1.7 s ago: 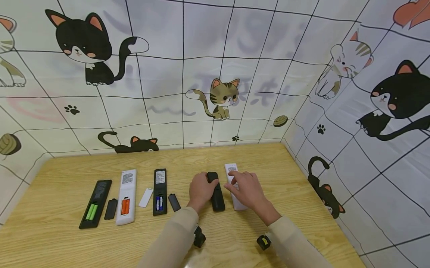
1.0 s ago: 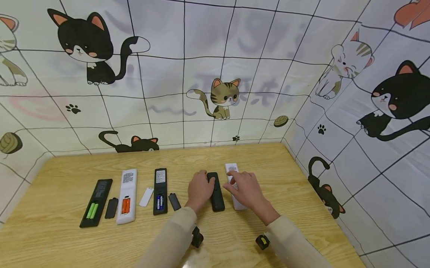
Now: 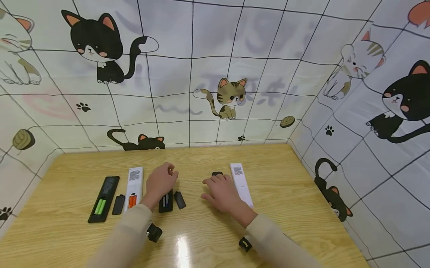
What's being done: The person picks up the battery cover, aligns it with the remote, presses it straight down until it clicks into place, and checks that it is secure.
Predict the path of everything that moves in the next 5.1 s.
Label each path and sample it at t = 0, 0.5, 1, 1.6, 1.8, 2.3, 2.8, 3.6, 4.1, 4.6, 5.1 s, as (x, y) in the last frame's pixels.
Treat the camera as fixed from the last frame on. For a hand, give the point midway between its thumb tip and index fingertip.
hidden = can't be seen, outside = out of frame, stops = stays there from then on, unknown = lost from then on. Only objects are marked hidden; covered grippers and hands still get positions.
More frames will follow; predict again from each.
black remote with white label: (167, 194) (167, 194) (167, 194) (167, 189) (166, 189) (167, 188) (169, 187) (187, 179) (195, 182) stops
black battery cover: (179, 199) (179, 199) (179, 199) (179, 197) (179, 197) (180, 199) (183, 200) (201, 192) (206, 192) (201, 193) (198, 193)
left hand: (178, 171) (164, 172) (167, 174) (168, 179) (169, 180) (170, 180) (173, 175) (191, 166) (199, 169) stops
right hand: (205, 190) (189, 195) (180, 197) (178, 198) (179, 198) (180, 199) (182, 198) (200, 189) (206, 188) (201, 191) (199, 192)

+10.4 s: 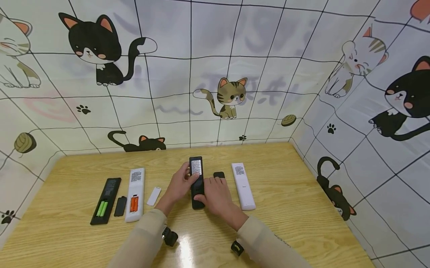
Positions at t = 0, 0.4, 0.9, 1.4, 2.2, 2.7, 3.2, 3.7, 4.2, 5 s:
black remote with white label: (197, 182) (197, 185) (195, 187) (197, 188) (206, 188) (205, 188) (206, 190) (201, 189) stops
black battery cover: (198, 196) (198, 196) (197, 198) (199, 200) (205, 201) stops
left hand: (200, 169) (200, 169) (199, 170) (199, 172) (204, 176) (202, 176) (201, 177) (201, 177) (194, 174) (147, 174)
right hand: (202, 190) (202, 190) (205, 186) (216, 180) (224, 182) (223, 183) (222, 184) (220, 187) (213, 189) (185, 194)

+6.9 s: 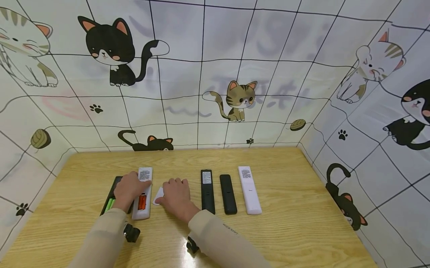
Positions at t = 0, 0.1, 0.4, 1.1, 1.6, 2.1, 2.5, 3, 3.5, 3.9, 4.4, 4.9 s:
white remote with orange batteries: (143, 194) (143, 193) (143, 193) (145, 193) (146, 192) (163, 186) (176, 185) (188, 184) stops
white battery cover: (159, 195) (159, 195) (160, 195) (158, 198) (167, 197) (179, 196) (192, 193) (197, 194) (191, 197) stops
left hand: (145, 181) (145, 181) (145, 181) (146, 180) (148, 179) (165, 171) (178, 168) (190, 169) stops
right hand: (163, 197) (163, 197) (163, 198) (161, 194) (170, 193) (180, 192) (193, 189) (198, 190) (192, 192) stops

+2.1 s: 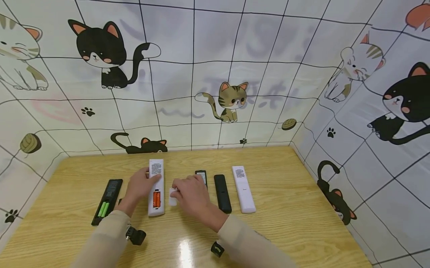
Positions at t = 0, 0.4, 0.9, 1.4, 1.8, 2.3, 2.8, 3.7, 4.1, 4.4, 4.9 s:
white remote with orange batteries: (157, 188) (171, 186) (182, 185) stops
white battery cover: (173, 197) (186, 193) (191, 195) (185, 197) stops
left hand: (159, 173) (172, 170) (184, 170) stops
right hand: (174, 192) (187, 189) (192, 190) (186, 193) (184, 193) (184, 192) (184, 193) (185, 192) (185, 191) (186, 190) (189, 189)

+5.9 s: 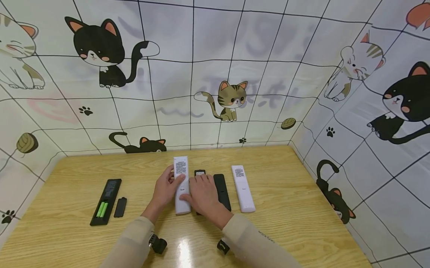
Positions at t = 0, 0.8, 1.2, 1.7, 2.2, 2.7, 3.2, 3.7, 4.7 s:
left hand: (184, 169) (184, 169) (183, 169) (183, 170) (182, 170) (183, 173) (186, 176) (185, 177) (181, 178)
right hand: (189, 190) (188, 189) (187, 189) (188, 190) (193, 183) (203, 183) (206, 188) (205, 190) (203, 192)

